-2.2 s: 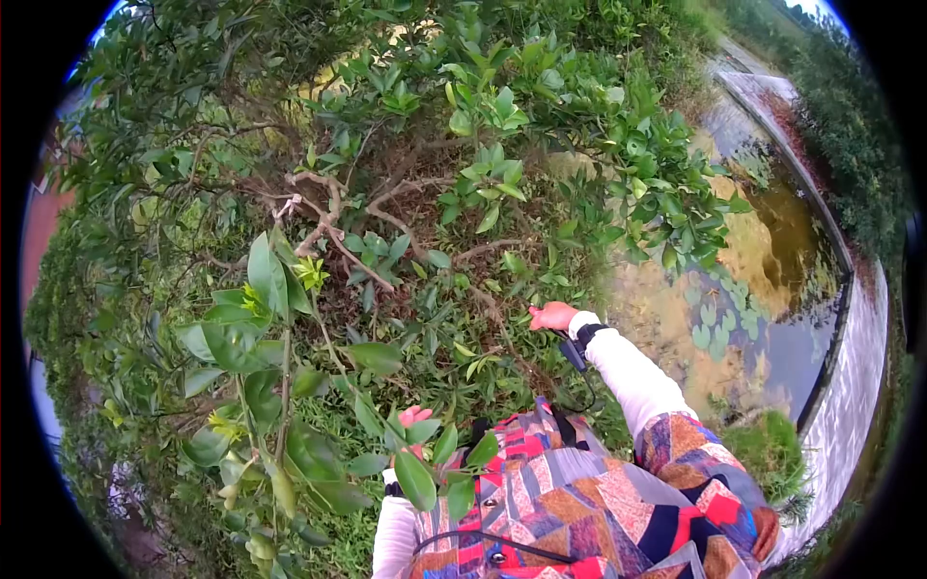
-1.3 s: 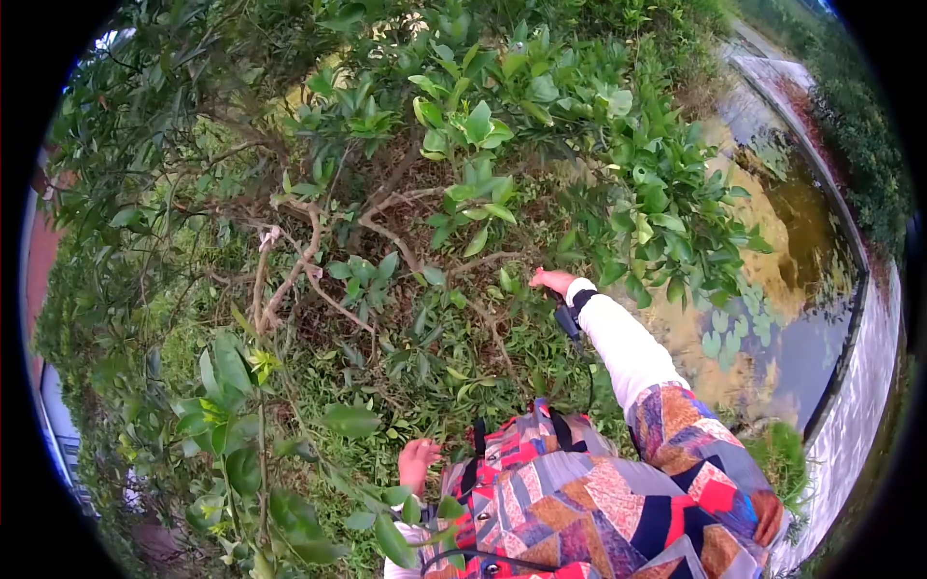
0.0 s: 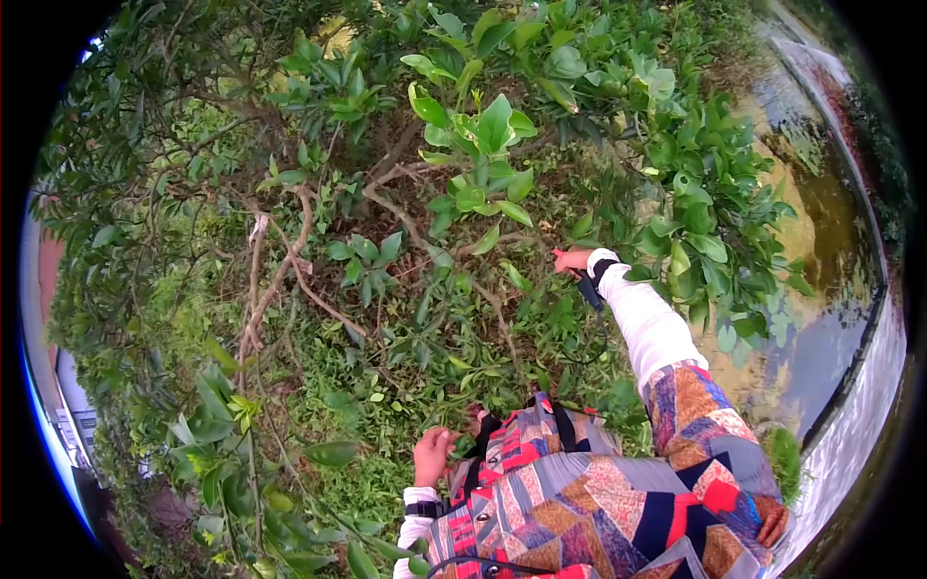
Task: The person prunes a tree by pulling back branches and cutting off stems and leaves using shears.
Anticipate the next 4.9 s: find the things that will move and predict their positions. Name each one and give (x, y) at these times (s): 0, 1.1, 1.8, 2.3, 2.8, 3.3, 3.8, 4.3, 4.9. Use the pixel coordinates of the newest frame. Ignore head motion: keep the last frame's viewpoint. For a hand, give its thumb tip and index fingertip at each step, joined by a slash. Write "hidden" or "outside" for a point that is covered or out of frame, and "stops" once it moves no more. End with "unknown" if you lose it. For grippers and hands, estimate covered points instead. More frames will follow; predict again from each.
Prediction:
red-handled pruning shears: (559, 256) (542, 297) (552, 278) (544, 305) (554, 307) (536, 301) (523, 295) stops
thin branch with a leafy tip: (478, 166) (402, 253) (414, 311) (418, 300) (427, 302) (424, 334) stops
left hand: (445, 430)/(446, 427) (429, 294)/(416, 268) (437, 324)/(440, 314) (441, 317)/(443, 306) (457, 335)/(449, 319) (446, 352)/(449, 342) (445, 346)/(446, 337) (444, 349)/(443, 344) (439, 348)/(437, 342)
right hand: (554, 265)/(564, 269) (537, 294)/(536, 290) (544, 288)/(548, 280) (532, 312)/(546, 306) (541, 281)/(547, 298) (538, 265)/(531, 286) (527, 259)/(520, 274) (533, 250)/(524, 265) (529, 261)/(529, 273)

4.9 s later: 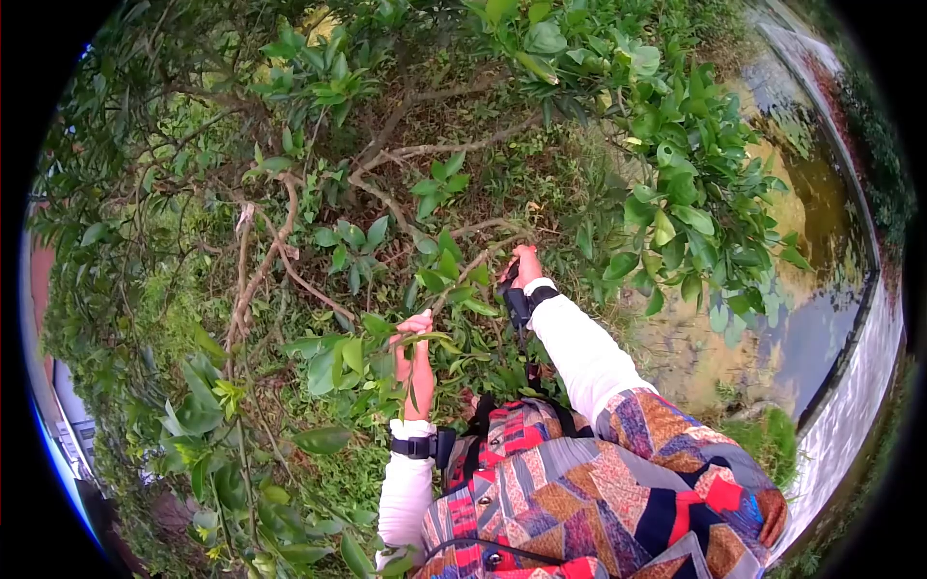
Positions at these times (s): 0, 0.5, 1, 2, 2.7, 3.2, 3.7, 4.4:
red-handled pruning shears: (511, 268) (522, 288) (536, 264) (529, 254) (530, 261) (539, 289) (512, 298) (502, 282)
thin branch with a leafy tip: (407, 321) (406, 316) (400, 322) (406, 329) (382, 325) (381, 314) (384, 313) (451, 334)
left hand: (425, 328)/(424, 322) (423, 321)/(428, 313) (419, 325)/(422, 316) (427, 334)/(428, 330) (404, 332)/(404, 326) (394, 316)/(399, 307) (401, 318)/(404, 308) (453, 382)/(454, 368)
right hand: (516, 240)/(517, 252) (519, 265)/(520, 272) (530, 270)/(538, 274) (521, 263)/(531, 261) (523, 267)/(539, 264) (540, 304)/(551, 301) (502, 300)/(512, 303) (508, 296)/(513, 284)

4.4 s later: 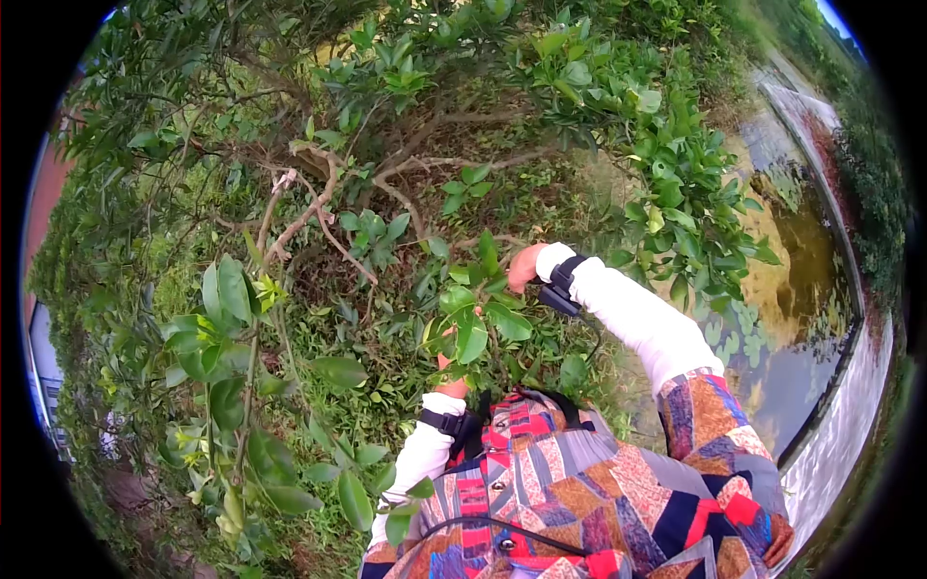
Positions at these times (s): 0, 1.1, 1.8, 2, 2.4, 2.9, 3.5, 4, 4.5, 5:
red-handled pruning shears: (514, 275) (510, 284) (518, 281) (517, 270) (510, 263) (509, 265) (518, 274) (514, 274) (509, 278) (579, 294)
thin branch with a leafy tip: (471, 304) (416, 297) (443, 289) (434, 275) (422, 268) (423, 276) (429, 266) (429, 268) (403, 265) (390, 256)
left hand: (467, 350)/(470, 336) (435, 304)/(439, 297) (465, 303)/(470, 300) (461, 291)/(463, 290) (445, 282)/(445, 281) (447, 297)/(450, 294) (449, 283)/(454, 281) (454, 295)/(452, 293) (420, 270)/(427, 265) (411, 259)/(418, 254)
right hand: (519, 286)/(523, 279) (519, 296)/(522, 292) (532, 292)/(538, 279) (532, 275)/(538, 263) (525, 273)/(528, 260) (514, 276)/(525, 269) (521, 285)/(533, 281) (519, 280)/(529, 269) (516, 287)/(525, 270) (568, 284)/(572, 293)

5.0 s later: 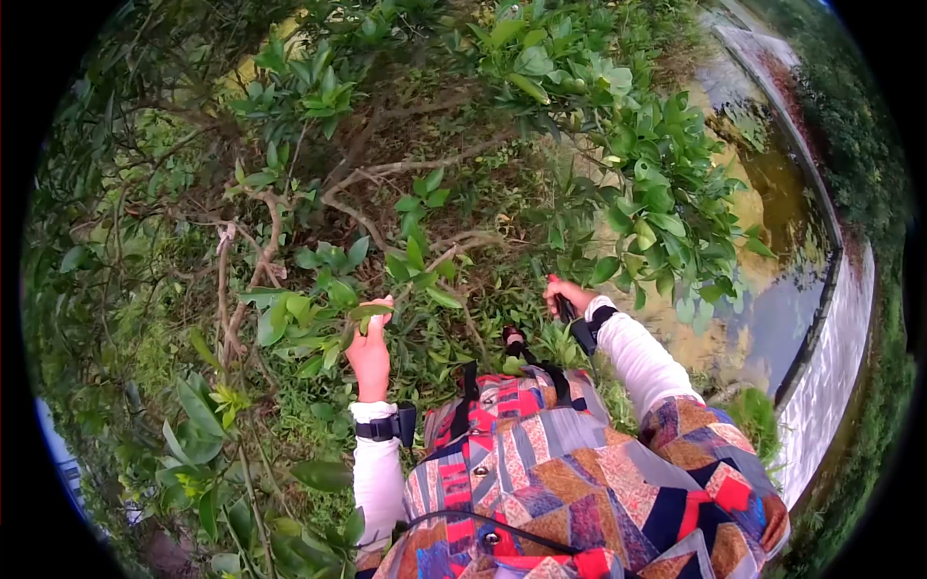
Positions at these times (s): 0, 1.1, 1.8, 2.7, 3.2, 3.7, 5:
red-handled pruning shears: (558, 294) (544, 275) (538, 298) (545, 282) (538, 273) (531, 266) (545, 287)
right hand: (545, 286)/(550, 294) (535, 276)/(541, 281) (526, 297)/(536, 307) (547, 296)/(555, 276) (533, 276)/(547, 252) (531, 279)/(546, 262) (530, 266)/(535, 278)

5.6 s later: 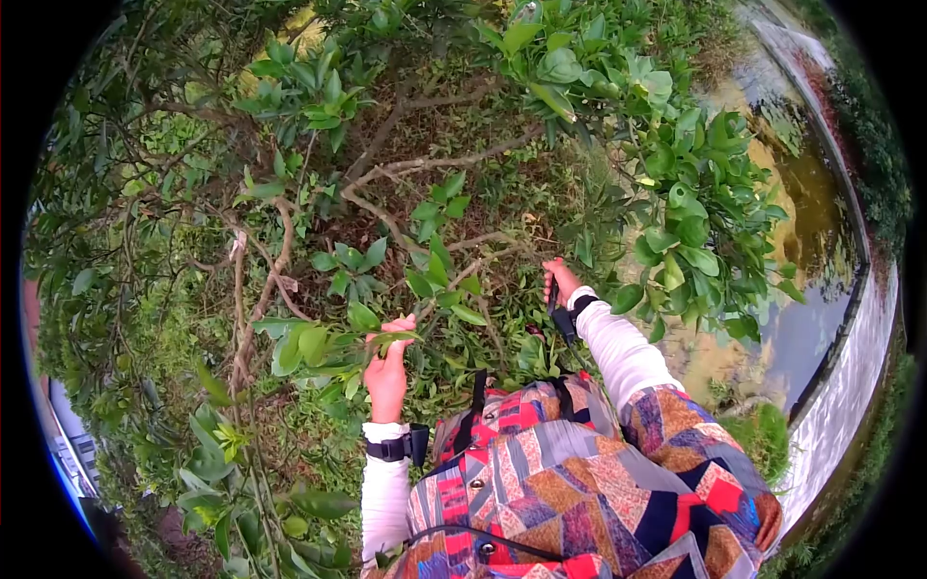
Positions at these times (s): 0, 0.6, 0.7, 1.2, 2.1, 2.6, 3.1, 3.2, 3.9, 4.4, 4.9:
red-handled pruning shears: (553, 284) (572, 290) (575, 295) (614, 310) (587, 266) (564, 232) (623, 293) (622, 310) (574, 238) (567, 228) (583, 236)
thin branch with a leafy tip: (371, 331) (375, 309) (377, 301) (407, 240) hidden hidden hidden hidden hidden hidden hidden
large branch with dense leaves: (687, 200) (687, 200) (687, 200) (687, 200) (592, 147) (559, 134) (542, 155) stops
left hand: (401, 332)/(402, 325) (402, 315)/(409, 308) (402, 312)/(408, 304) (422, 292)/(423, 280) (535, 289)/(506, 226) (522, 243)/(492, 210) (465, 262)/(460, 247) (468, 268)/(462, 252) (485, 305)/(484, 297) (479, 301)/(482, 290) (485, 298)/(482, 278)
right hand: (543, 255)/(548, 270) (559, 269)/(566, 280) (561, 275)/(567, 286) (612, 289)/(609, 294) (622, 228)/(626, 196) (568, 246)/(579, 226) (621, 304)/(630, 279) (625, 323)/(632, 294) (582, 261)/(599, 251) (572, 242)/(589, 234) (585, 257)/(597, 245)

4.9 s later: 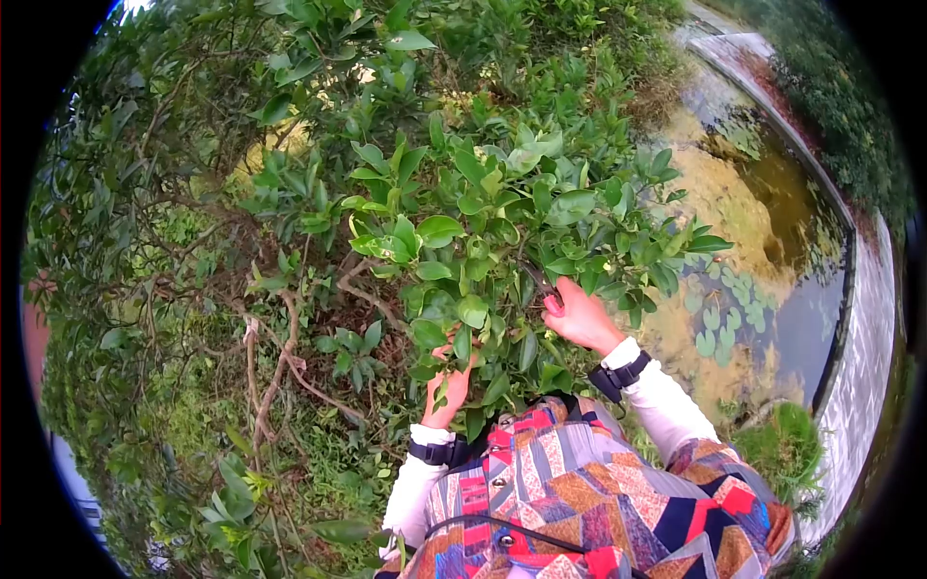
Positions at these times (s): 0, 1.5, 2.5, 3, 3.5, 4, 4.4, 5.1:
red-handled pruning shears: (543, 287) (529, 298) (547, 283) (535, 261) (549, 273) (565, 284) (557, 273) (558, 292)
right hand: (548, 303)/(558, 292) (540, 308)/(554, 292) (546, 303)/(558, 291) (533, 285)/(548, 276) (537, 284)/(547, 283) (549, 294)/(561, 288) (540, 281)/(554, 278) (546, 304)/(554, 288)

